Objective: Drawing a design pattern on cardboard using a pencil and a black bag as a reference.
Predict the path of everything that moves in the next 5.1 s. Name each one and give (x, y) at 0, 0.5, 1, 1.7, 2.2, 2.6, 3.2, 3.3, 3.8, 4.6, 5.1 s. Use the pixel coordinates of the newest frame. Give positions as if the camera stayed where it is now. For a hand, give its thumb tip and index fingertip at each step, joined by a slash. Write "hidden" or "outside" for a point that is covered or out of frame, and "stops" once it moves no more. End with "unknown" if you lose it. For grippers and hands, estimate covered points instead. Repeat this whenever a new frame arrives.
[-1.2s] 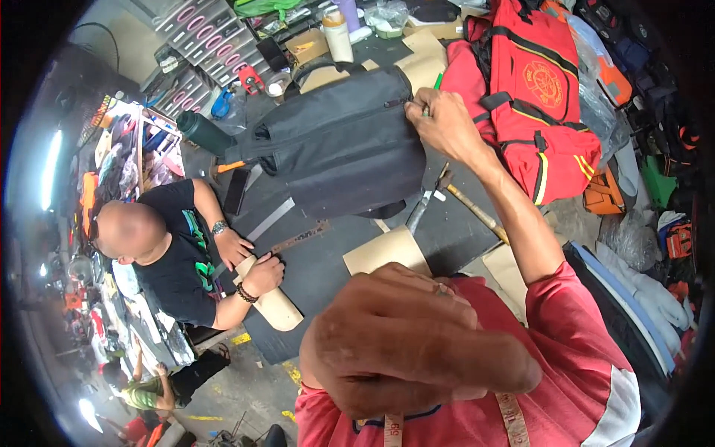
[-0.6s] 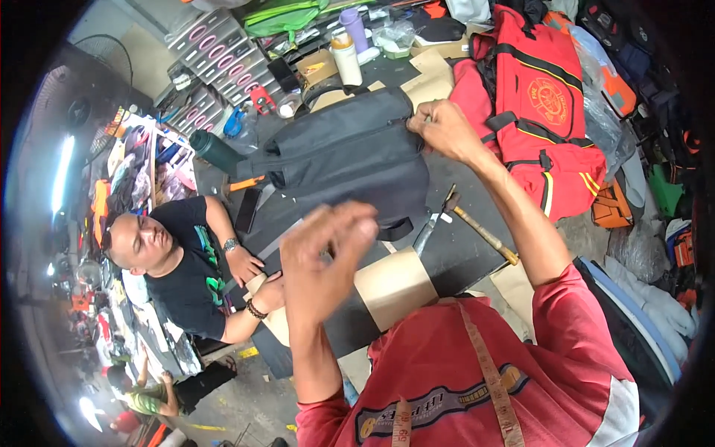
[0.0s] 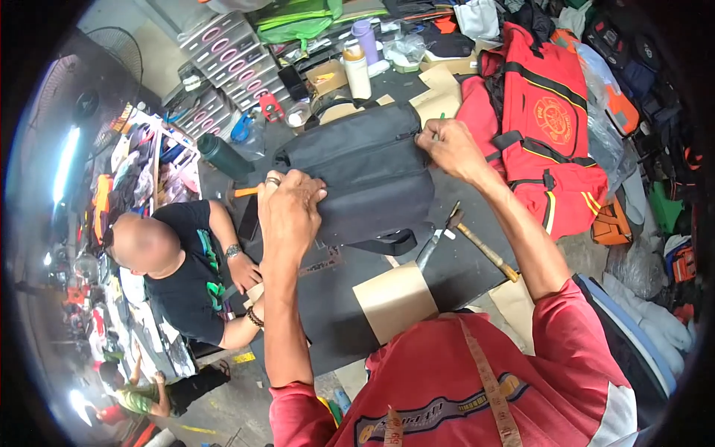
black zippered bag: (360, 170) (367, 173) (365, 174) (368, 178) (370, 176) (366, 176) (368, 172) (366, 173) (368, 172) (365, 184) (360, 175)
green pencil: (439, 121) (441, 119) (437, 117) (439, 117) (440, 120) (440, 120) (442, 116) (441, 116) (448, 95) (434, 93) (436, 90)
left hand: (321, 189)/(321, 184) (394, 124)/(397, 110) (385, 139)/(396, 114) (383, 145)/(396, 123) (388, 129)/(400, 114) (396, 111)/(417, 97) (398, 114)/(407, 110) (397, 112)/(407, 110) (400, 113)/(406, 109) (402, 141)/(400, 134) (301, 169)/(301, 171)
right hand: (420, 138)/(429, 147) (419, 139)/(428, 143) (418, 137)/(426, 142) (418, 138)/(427, 142) (419, 140)/(428, 144) (418, 141)/(428, 145) (419, 140)/(433, 145) (419, 140)/(432, 145) (414, 128)/(435, 128) (410, 114)/(421, 122) (412, 111)/(425, 119)

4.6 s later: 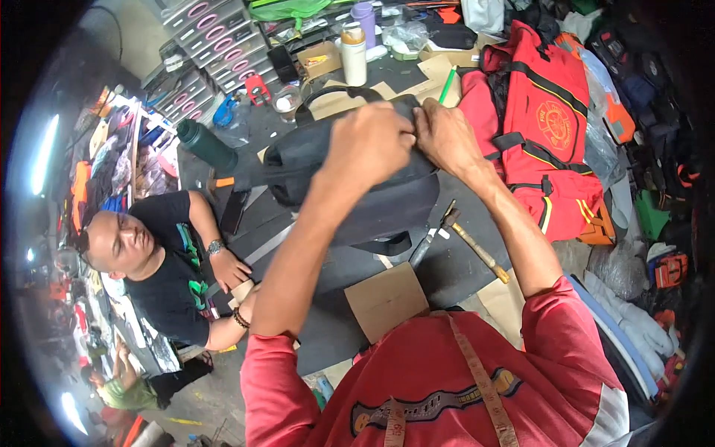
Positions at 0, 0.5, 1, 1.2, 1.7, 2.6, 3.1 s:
black zippered bag: (363, 184) (359, 176) (356, 176) (354, 177) (357, 177) (368, 176) (383, 169)
green pencil: (446, 89) (450, 87) (447, 88) (446, 89) (448, 88) (474, 102) (505, 165)
left hand: (409, 141)/(406, 131) (293, 167)/(293, 169) (274, 179)/(276, 173) (279, 188)/(281, 173) (282, 195)/(275, 152) (304, 156)/(284, 159) (333, 111)/(320, 97)
right hand: (418, 110)/(428, 118) (421, 107)/(433, 116) (419, 109)/(430, 117) (420, 111)/(429, 118) (420, 110)/(429, 115) (441, 119)/(445, 125) (463, 161)/(468, 172)

